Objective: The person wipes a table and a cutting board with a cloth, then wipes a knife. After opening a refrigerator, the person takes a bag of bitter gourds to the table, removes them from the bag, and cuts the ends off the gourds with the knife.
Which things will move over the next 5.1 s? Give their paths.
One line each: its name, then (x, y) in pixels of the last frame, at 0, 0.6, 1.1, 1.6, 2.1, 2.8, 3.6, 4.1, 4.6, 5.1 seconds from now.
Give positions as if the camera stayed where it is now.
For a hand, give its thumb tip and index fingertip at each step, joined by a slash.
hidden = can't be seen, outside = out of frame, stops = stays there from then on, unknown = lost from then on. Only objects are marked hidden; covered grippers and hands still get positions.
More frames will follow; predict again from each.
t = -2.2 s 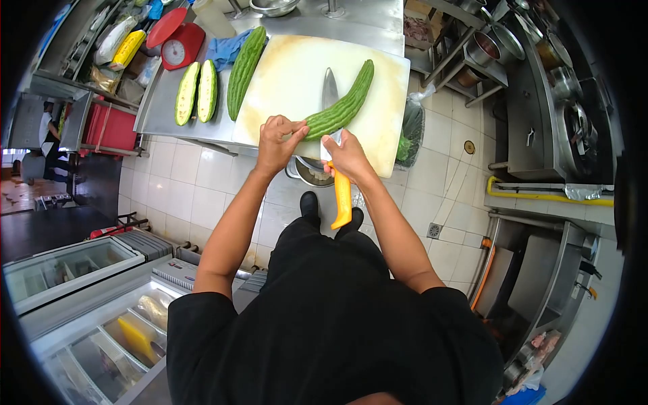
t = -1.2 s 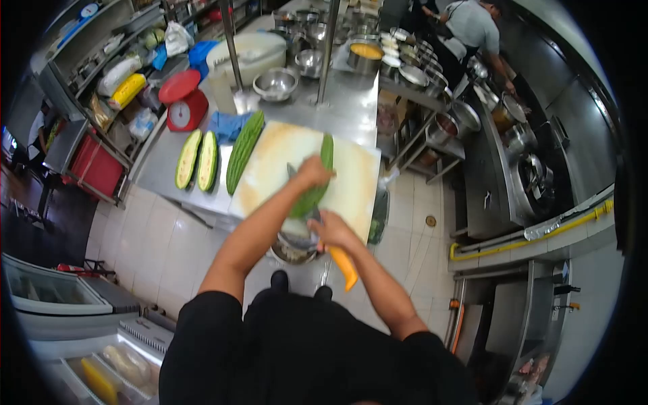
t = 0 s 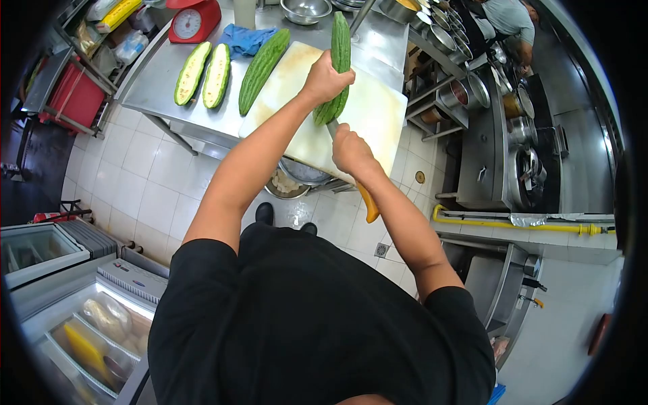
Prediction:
yellow-handled knife: (343, 149) (334, 147) (330, 144) (337, 144) (370, 142) (409, 195) (407, 197) (407, 198) (406, 190) (415, 170)
curved green bitter gourd: (338, 71) (302, 25) (209, 59) (203, 66) stops
straight green bitter gourd: (262, 70) (262, 70) (262, 70) (262, 71) (281, 30) (313, 98) (347, 120) (348, 120) (343, 119) (349, 114)
left hand: (353, 73)/(342, 62) (322, 15)/(317, 16) (230, 55)/(212, 50) (281, 60)/(258, 51) (288, 20)/(286, 17) (301, 78)/(291, 81) (372, 137)/(379, 119) (379, 137)/(390, 129) (379, 137)/(389, 129) (367, 132)/(371, 112)
right hand: (342, 143)/(344, 139) (331, 149)/(336, 146) (328, 149)/(338, 148) (333, 149)/(344, 150) (362, 150)/(370, 157) (407, 194)/(405, 197) (408, 197)/(408, 200) (411, 203)/(410, 199) (408, 193)/(406, 189) (418, 170)/(415, 169)

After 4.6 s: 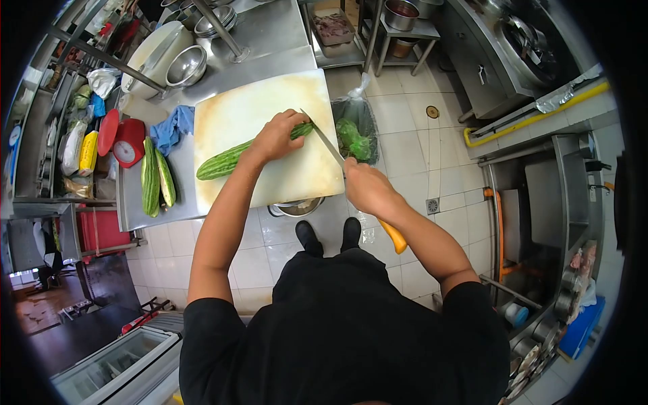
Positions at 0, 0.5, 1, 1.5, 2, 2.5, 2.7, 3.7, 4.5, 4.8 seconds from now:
yellow-handled knife: (354, 176) (366, 140) (379, 159) (362, 181) (358, 184) (357, 186) (357, 187) (354, 162) (332, 165) (322, 174)
straight green bitter gourd: (254, 151) (257, 141) (300, 144) (330, 141) (326, 145) (319, 148) (317, 149) (313, 142) (298, 145) (282, 144)
left hand: (300, 139)/(307, 122) (282, 145)/(277, 122) (284, 168)/(276, 140) (292, 153)/(288, 138) (289, 152)/(287, 140) (290, 151)/(287, 139) (291, 150)/(287, 139) (301, 146)/(299, 137) (280, 157)/(280, 144) (274, 158)/(270, 145)
right hand: (357, 179)/(356, 175) (366, 139)/(367, 138) (376, 156)/(372, 159) (360, 176)/(359, 182) (356, 179)/(355, 185) (354, 181)/(356, 188) (353, 182)/(356, 189) (344, 151)/(344, 156) (322, 155)/(327, 162) (313, 161)/(316, 166)

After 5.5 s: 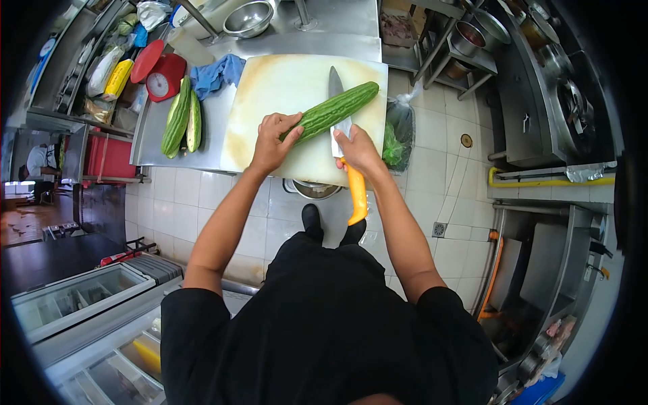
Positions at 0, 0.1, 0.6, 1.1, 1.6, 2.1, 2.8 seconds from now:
yellow-handled knife: (344, 146) (343, 153) (320, 149) (309, 156) (309, 154) (301, 134) (305, 155)
straight green bitter gourd: (326, 113) (326, 114) (324, 114) (323, 115) (320, 111) (276, 69) (275, 69)
left hand: (302, 132)/(303, 118) (300, 131)/(300, 118) (299, 130)/(297, 120) (295, 129)/(292, 128) (335, 118)/(326, 91) (292, 79)/(271, 50) (287, 81)/(271, 52)
right hand: (336, 134)/(338, 140) (336, 140)/(339, 146) (309, 140)/(312, 142) (301, 149)/(306, 153) (297, 144)/(308, 149) (302, 135)/(305, 128) (305, 157)/(308, 153)

